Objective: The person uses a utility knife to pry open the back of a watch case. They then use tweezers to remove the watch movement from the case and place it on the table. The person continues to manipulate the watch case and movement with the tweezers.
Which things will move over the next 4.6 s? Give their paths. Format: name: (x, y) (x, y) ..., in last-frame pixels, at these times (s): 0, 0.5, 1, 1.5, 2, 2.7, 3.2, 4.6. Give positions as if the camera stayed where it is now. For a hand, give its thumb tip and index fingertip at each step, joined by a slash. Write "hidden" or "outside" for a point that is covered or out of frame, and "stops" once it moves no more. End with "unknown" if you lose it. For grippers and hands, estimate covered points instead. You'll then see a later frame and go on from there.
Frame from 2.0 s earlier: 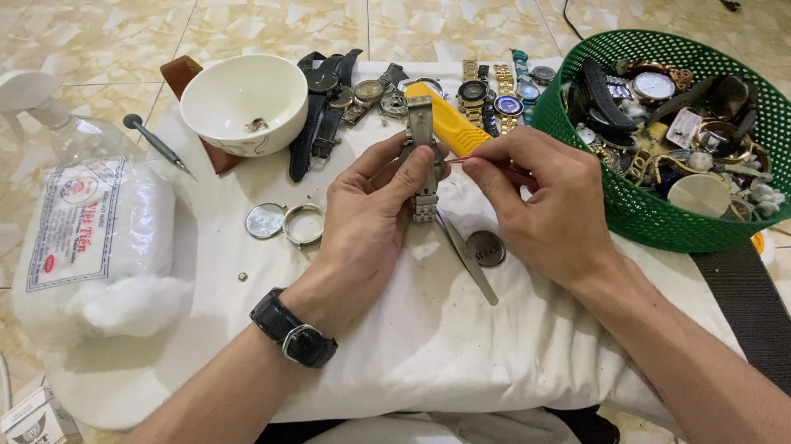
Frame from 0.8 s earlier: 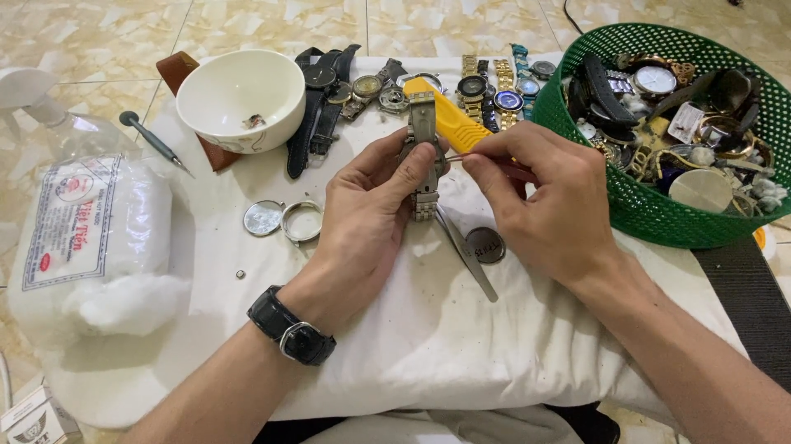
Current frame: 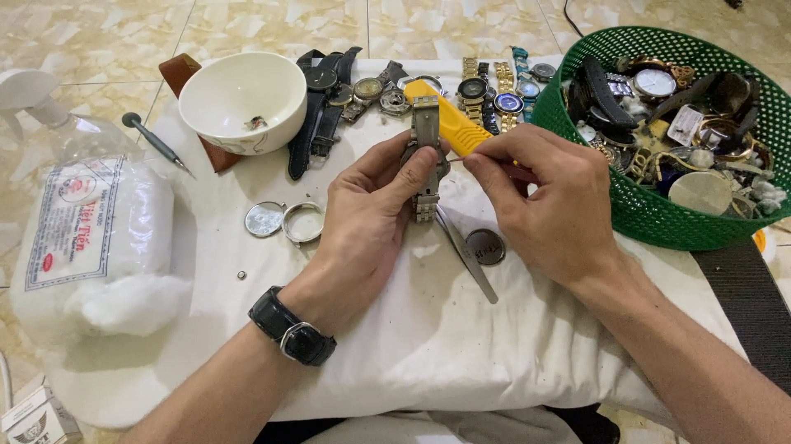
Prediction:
silver metal-band wristwatch: (425, 159) (422, 157) (421, 157) (422, 156) (420, 159) (412, 179) (423, 162) (429, 181)
left hand: (425, 162)/(426, 134) (419, 157)/(420, 130) (419, 159)/(420, 133) (420, 158)/(424, 132) (403, 143)/(422, 138) (415, 145)/(433, 168) (433, 140)/(424, 165) (444, 158)/(445, 172)
right hand: (470, 161)/(471, 158) (469, 163)/(470, 159) (470, 161)/(471, 155) (469, 162)/(469, 157) (465, 160)/(467, 149) (456, 174)/(446, 151) (471, 160)/(462, 148) (465, 167)/(460, 168)

